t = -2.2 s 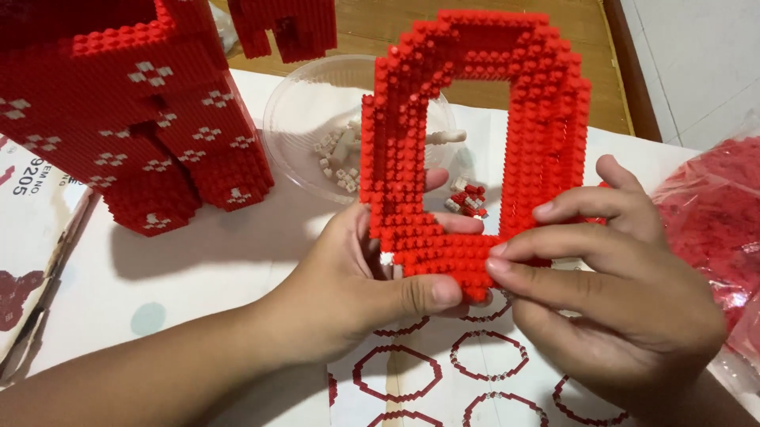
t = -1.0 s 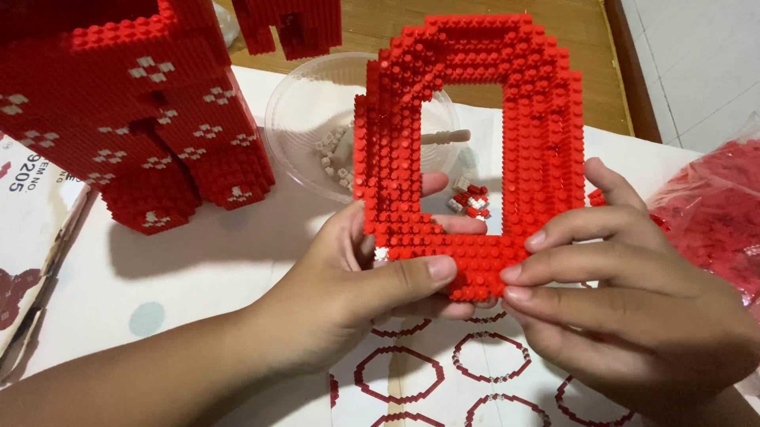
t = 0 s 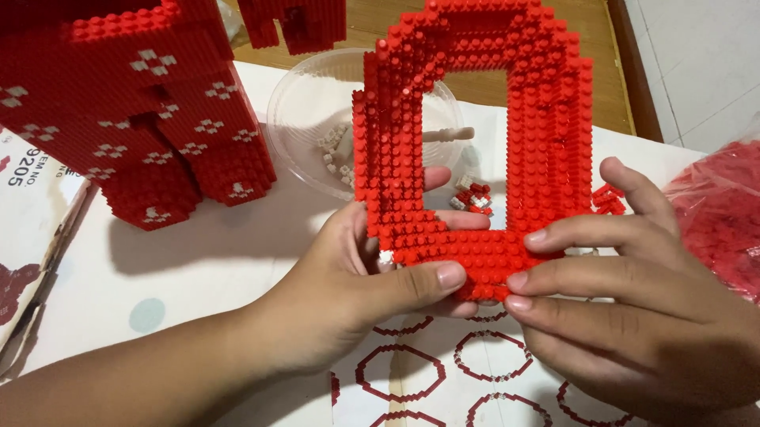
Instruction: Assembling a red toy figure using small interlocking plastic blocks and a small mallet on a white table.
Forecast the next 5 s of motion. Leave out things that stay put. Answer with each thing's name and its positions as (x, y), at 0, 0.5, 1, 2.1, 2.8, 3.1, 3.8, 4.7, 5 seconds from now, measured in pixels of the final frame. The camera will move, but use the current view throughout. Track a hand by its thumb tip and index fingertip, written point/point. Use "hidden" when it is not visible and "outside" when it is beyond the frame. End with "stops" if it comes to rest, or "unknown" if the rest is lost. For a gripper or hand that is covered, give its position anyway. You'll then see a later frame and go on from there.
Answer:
red oval ring of interlocking blocks: (474, 149) (474, 150) (472, 148) (509, 297) (476, 330) stops
left hand: (451, 272)/(449, 178) (455, 274)/(447, 177) (455, 277)/(449, 188) (501, 411)/(518, 321) outside/(511, 365) (514, 415)/(518, 368) (490, 421)/(501, 377) (488, 421)/(502, 377) (490, 417)/(508, 370)
right hand: (514, 323)/(504, 309) (512, 325)/(502, 307) (499, 317)/(496, 302) (515, 391)/(543, 327) (547, 419)/(531, 375) (536, 411)/(528, 372) (510, 420)/(515, 389) (519, 406)/(514, 380) (523, 414)/(519, 378)

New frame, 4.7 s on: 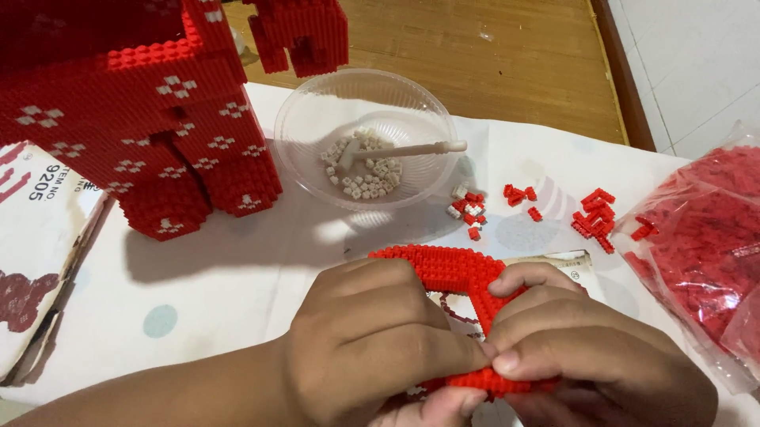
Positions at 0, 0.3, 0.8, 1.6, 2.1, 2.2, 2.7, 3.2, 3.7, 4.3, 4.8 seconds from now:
red oval ring of interlocking blocks: (461, 319) (461, 318) (472, 312) (533, 320) (502, 316) (491, 315) (489, 310) (527, 311) (495, 309) (482, 309) (529, 314)
left hand: (472, 388)/(487, 357) (473, 383)/(492, 350) (458, 354)/(470, 308) outside/(495, 300) (477, 394)/(496, 321) (481, 396)/(507, 326) (485, 385)/(505, 313) (466, 373)/(483, 291) (468, 373)/(488, 309) (479, 383)/(502, 330) (474, 404)/(494, 267)
right hand: (508, 391)/(502, 366) (512, 399)/(507, 364) (481, 399)/(511, 287) (592, 379)/(572, 344) (548, 410)/(542, 310) (536, 401)/(540, 326) (527, 383)/(537, 327) (617, 358)/(612, 303) (486, 382)/(536, 289) (502, 391)/(509, 329) (544, 390)/(595, 297)

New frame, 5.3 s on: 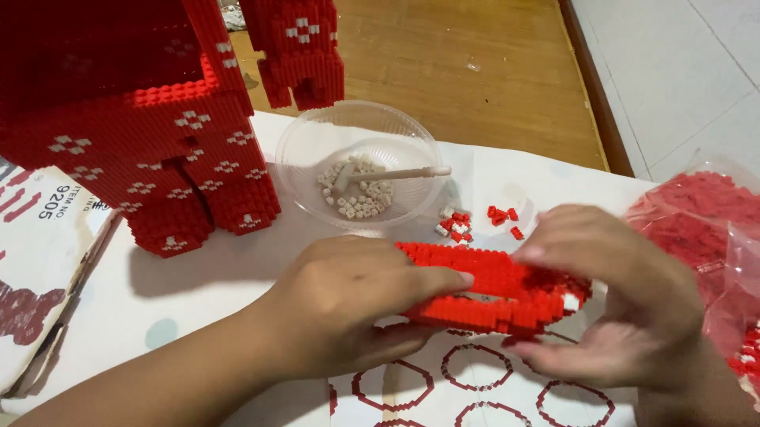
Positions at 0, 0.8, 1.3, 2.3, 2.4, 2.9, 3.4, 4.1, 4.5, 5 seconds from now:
red oval ring of interlocking blocks: (489, 289) (465, 283) (461, 292) (453, 297) (454, 299) (454, 305) (454, 304) (550, 285) (492, 273) (540, 309)
left hand: (437, 315)/(458, 284) (447, 328)/(460, 276) (451, 341)/(461, 300) (458, 347)/(463, 308) (461, 356)/(461, 303) (458, 357)/(452, 316) (449, 362)/(448, 323) (441, 322)/(444, 246) (453, 328)/(475, 265) (420, 337)/(451, 302)
right hand: (501, 333)/(530, 254) (495, 331)/(494, 282) (526, 336)/(508, 303) (482, 358)/(474, 302) (481, 357)/(474, 311) (466, 358)/(468, 314) (493, 401)/(488, 300) (574, 356)/(619, 273) (497, 354)/(536, 294) (537, 324)/(572, 276)

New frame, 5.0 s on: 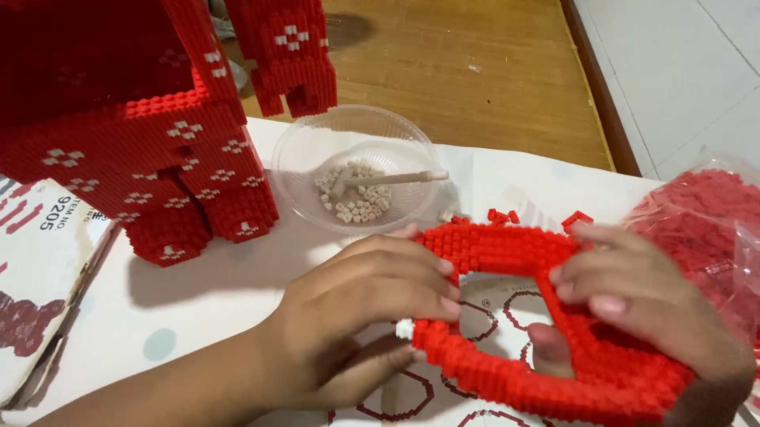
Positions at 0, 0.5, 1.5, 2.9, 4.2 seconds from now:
red oval ring of interlocking blocks: (540, 318) (497, 332) (476, 334) (476, 351) (487, 238)
left hand: (414, 350)/(446, 312) (446, 404)/(453, 324) (453, 410)/(472, 345) outside/(454, 340) (447, 308)/(479, 294)
right hand: (539, 331)/(574, 281) (512, 363)/(541, 285) (522, 410)/(521, 322) (493, 406)/(507, 327) (645, 197)/(555, 194)

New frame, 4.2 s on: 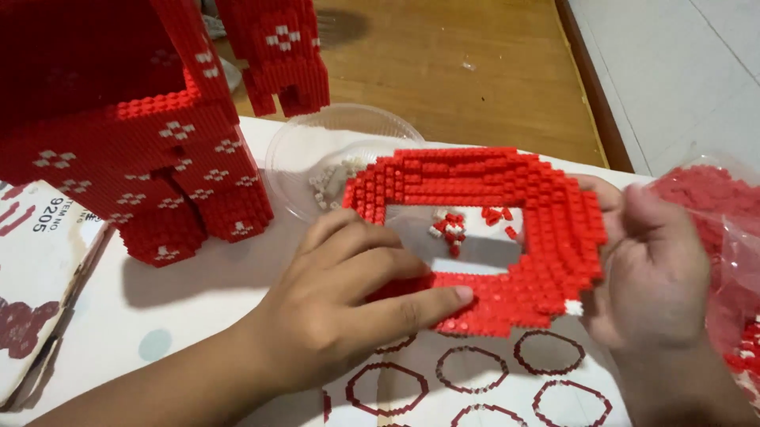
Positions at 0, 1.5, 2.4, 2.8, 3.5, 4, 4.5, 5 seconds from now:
red oval ring of interlocking blocks: (473, 237) (441, 236) (424, 209) (429, 201) (410, 160) (412, 168) (413, 162) (415, 162)
left hand: (432, 306)/(463, 292) (387, 273)/(416, 209) (386, 279)/(403, 212) (383, 252)/(388, 233) (384, 237)/(378, 209) (385, 243)/(381, 204) stops
right hand: (627, 195)/(541, 193) (522, 238)/(500, 223) (527, 258)/(473, 223) (507, 258)/(484, 243) (440, 356)/(432, 342) (441, 367)/(412, 354) (440, 363)/(411, 344) (493, 262)/(500, 263)

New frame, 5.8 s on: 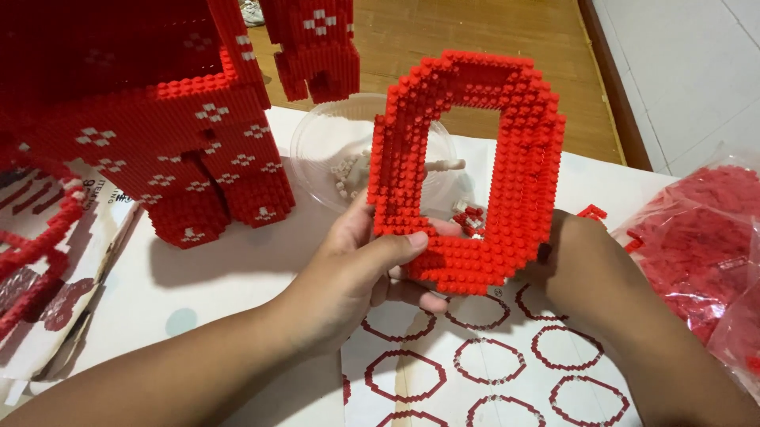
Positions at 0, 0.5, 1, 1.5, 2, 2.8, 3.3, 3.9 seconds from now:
red oval ring of interlocking blocks: (465, 172) (468, 175) (454, 162) (453, 165) (445, 171) (448, 173) (458, 170) (473, 183)
left hand: (421, 239)/(422, 194) (423, 241)/(423, 198) (412, 230)/(412, 197) (413, 232)/(415, 204) (403, 225)/(412, 204) (407, 226)/(415, 200) (417, 228)/(426, 207) (433, 249)/(438, 215)
right hand: (520, 269)/(513, 263) (511, 263)/(508, 259) (497, 269)/(513, 263) (496, 267)/(493, 252) (551, 250)/(532, 232) (533, 243)/(532, 237) (555, 231)/(537, 222) (511, 262)/(513, 255)

